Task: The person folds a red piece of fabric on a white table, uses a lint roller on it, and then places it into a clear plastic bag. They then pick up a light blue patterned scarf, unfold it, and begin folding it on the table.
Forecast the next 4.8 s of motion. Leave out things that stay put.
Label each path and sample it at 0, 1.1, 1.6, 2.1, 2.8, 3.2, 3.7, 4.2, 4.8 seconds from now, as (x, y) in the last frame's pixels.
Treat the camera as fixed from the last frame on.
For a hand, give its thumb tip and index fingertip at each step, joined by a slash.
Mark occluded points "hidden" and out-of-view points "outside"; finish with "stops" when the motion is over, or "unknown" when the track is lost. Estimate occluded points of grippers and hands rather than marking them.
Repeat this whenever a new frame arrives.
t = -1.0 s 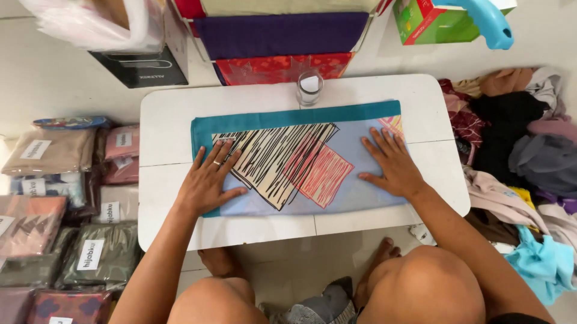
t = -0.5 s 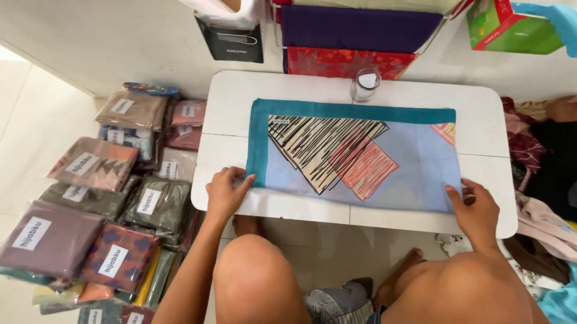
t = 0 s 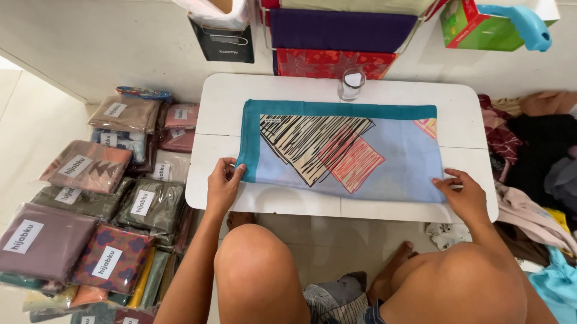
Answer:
blue-handled lint roller: (521, 20) (521, 20) (521, 20) (521, 20) (521, 20) (521, 20) (521, 20) (521, 20) (428, 189)
left hand: (244, 167)/(238, 166) (245, 179)/(241, 177) (257, 188)/(240, 162) (245, 185)/(240, 164) (245, 183)/(238, 162) (244, 183)/(244, 168) (283, 196)/(276, 157) (280, 164)/(286, 146) (275, 178)/(287, 148)
right hand: (435, 183)/(446, 174) (436, 185)/(444, 175) (432, 182)/(458, 165) (442, 183)/(446, 179) (453, 180)/(461, 166) (447, 180)/(459, 166) (392, 190)/(404, 152) (473, 44)/(522, 8) (445, 188)/(445, 172)

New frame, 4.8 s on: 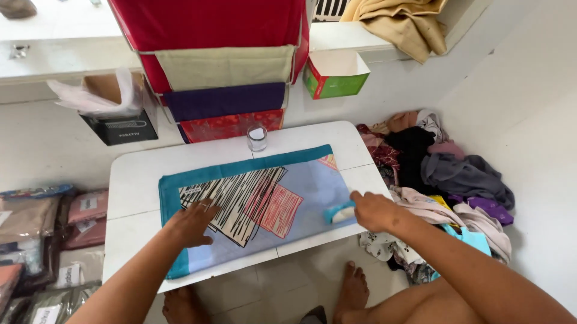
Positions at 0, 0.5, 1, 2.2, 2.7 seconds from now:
blue-handled lint roller: (342, 212) (319, 147) (320, 146) (336, 215) (311, 220)
left hand: (210, 240)/(216, 207) (204, 244)/(211, 209) (206, 243)/(212, 210) (198, 250)/(200, 221) (193, 242)/(195, 216)
right hand: (357, 206)/(355, 193) (337, 163)/(334, 149) (339, 164)/(336, 149) (350, 197)/(349, 194) (328, 206)/(326, 196)

